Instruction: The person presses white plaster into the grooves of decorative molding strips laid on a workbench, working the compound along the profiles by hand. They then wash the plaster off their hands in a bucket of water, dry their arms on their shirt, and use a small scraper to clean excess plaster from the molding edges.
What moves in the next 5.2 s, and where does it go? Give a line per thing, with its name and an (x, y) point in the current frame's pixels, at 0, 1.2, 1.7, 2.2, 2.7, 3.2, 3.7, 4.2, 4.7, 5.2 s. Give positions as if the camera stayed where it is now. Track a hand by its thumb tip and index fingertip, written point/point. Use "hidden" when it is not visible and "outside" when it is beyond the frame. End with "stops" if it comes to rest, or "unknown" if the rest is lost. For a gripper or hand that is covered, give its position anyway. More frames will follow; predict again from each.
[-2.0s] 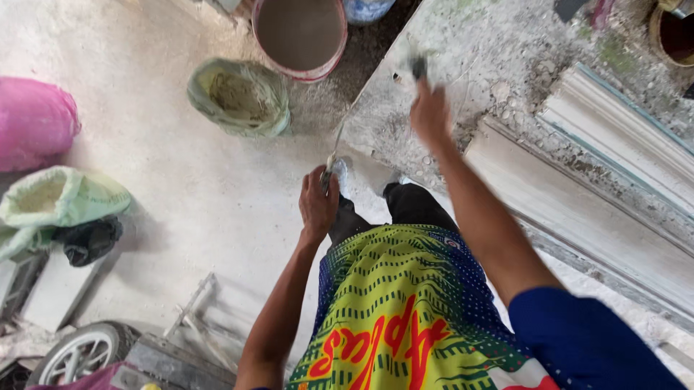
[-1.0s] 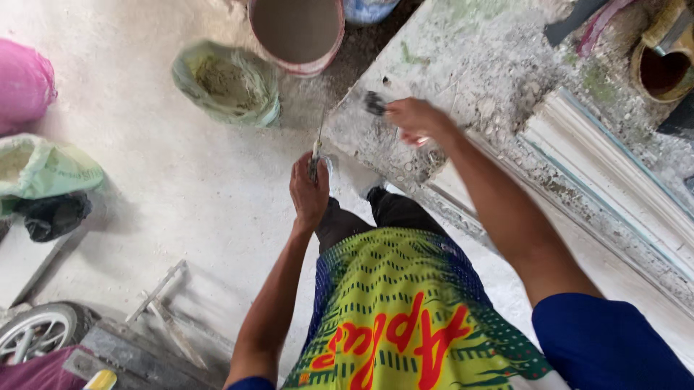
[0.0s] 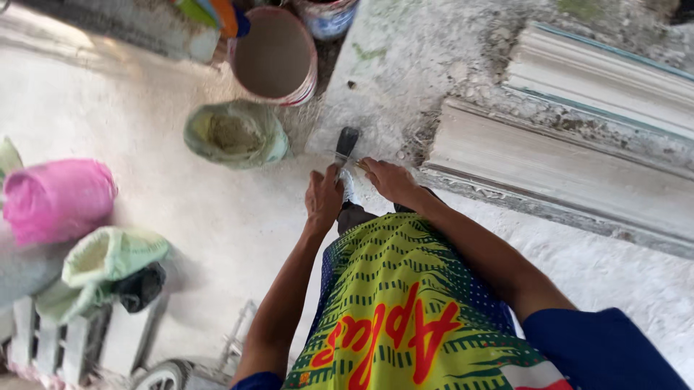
small metal scraper: (342, 157) (390, 142) (484, 193) (470, 225) (528, 217) (409, 172) (422, 168) (441, 170) (494, 190) (469, 259)
small paintbrush with black bristles: (356, 163) outside outside stops
left hand: (340, 183)/(335, 166) (391, 164)/(380, 151) (469, 221)/(472, 197) (403, 210)/(399, 197) (433, 216)/(432, 205) (422, 223)/(417, 216) (426, 216)/(420, 203) (415, 221)/(407, 209) (410, 209)/(404, 198) (410, 187)/(408, 176)
right hand: (368, 163)/(365, 153) outside (486, 183)/(480, 176) (469, 230)/(471, 225) (526, 222)/(531, 223) (410, 183)/(415, 180) (425, 178)/(431, 174) (448, 177)/(450, 177) (495, 196)/(502, 208) (464, 252)/(455, 252)

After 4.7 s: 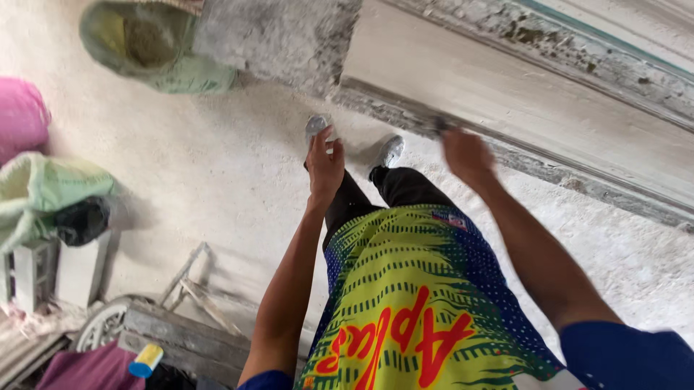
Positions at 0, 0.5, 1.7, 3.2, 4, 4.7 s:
small metal scraper: (442, 128) (407, 204) (493, 174) (595, 219) outside outside
left hand: (338, 141)/(332, 127) (333, 110)/(331, 98) (391, 100)/(398, 75) (553, 181)/(605, 143) (631, 215)/(671, 190) outside
right hand: (442, 134)/(450, 149) (401, 196)/(395, 196) (488, 169)/(485, 162) (605, 220)/(604, 216) outside/(685, 258) outside

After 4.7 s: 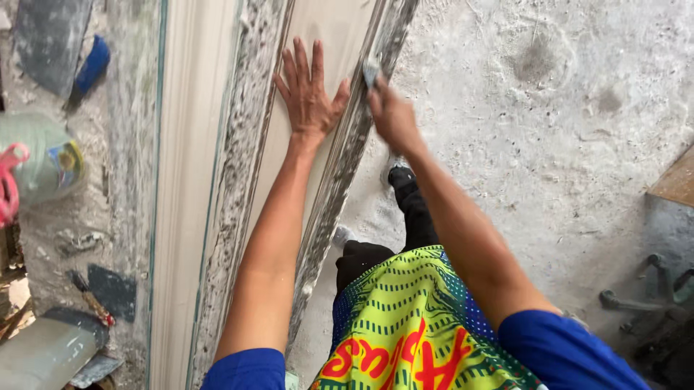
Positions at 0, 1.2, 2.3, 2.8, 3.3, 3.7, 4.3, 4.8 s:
small metal scraper: (372, 78) outside outside outside outside outside outside outside
left hand: (357, 69)/(319, 17) (353, 56)/(327, 5) outside outside outside outside outside outside
right hand: (365, 86)/(373, 74) outside outside outside outside outside outside outside

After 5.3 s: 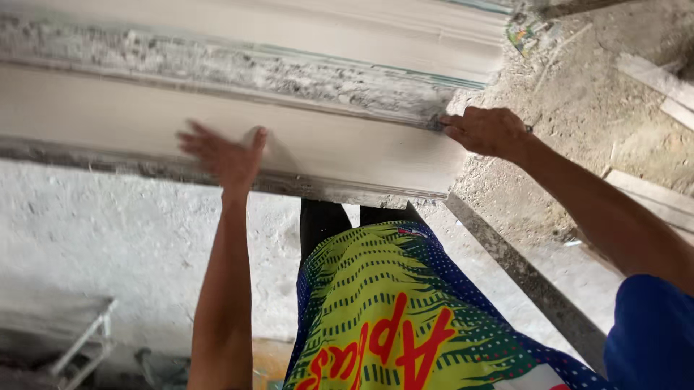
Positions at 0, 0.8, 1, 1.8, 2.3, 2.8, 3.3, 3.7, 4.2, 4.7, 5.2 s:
small metal scraper: (445, 121) (393, 94) (283, 71) (23, 19) outside outside outside outside outside outside outside
left hand: (270, 128)/(196, 119) (288, 130)/(202, 106) (294, 126)/(209, 105) (90, 87)/(3, 70) outside outside outside outside outside outside outside
right hand: (449, 131)/(446, 118) (391, 101)/(383, 86) (289, 77)/(289, 66) (14, 18)/(39, 11) outside outside outside outside outside outside outside

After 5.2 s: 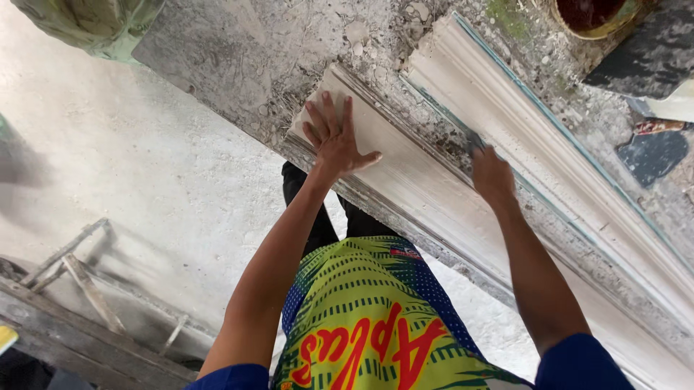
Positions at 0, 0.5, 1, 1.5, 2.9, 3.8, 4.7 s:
small metal scraper: (476, 144) (461, 148) (445, 149) (395, 162) (579, 287) (644, 331) (572, 280)
left hand: (377, 158)/(345, 102) (371, 169)/(335, 107) (360, 171)/(327, 110) (329, 200)/(323, 139) (475, 202)/(475, 179) (577, 263)/(592, 211) (573, 266)/(583, 209)
right hand: (472, 160)/(473, 157) (459, 154)/(458, 163) (445, 158)/(448, 162) (391, 154)/(406, 132) (603, 281)/(585, 276) (661, 329)/(644, 319) (584, 281)/(578, 273)

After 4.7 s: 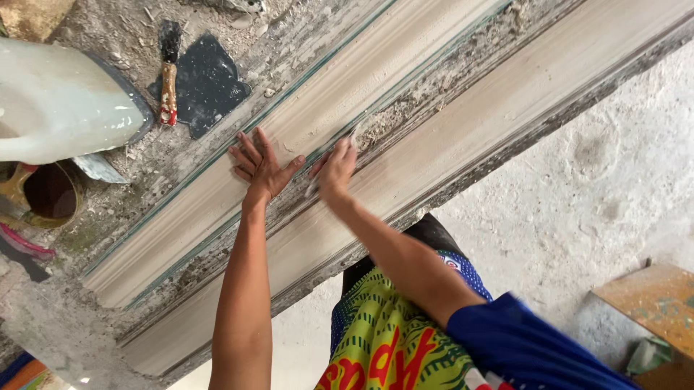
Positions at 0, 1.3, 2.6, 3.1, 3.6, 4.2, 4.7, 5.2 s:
small metal scraper: (347, 144) hidden hidden outside outside outside outside outside
left hand: (311, 156)/(257, 120) (492, 18)/outside outside outside outside outside outside outside

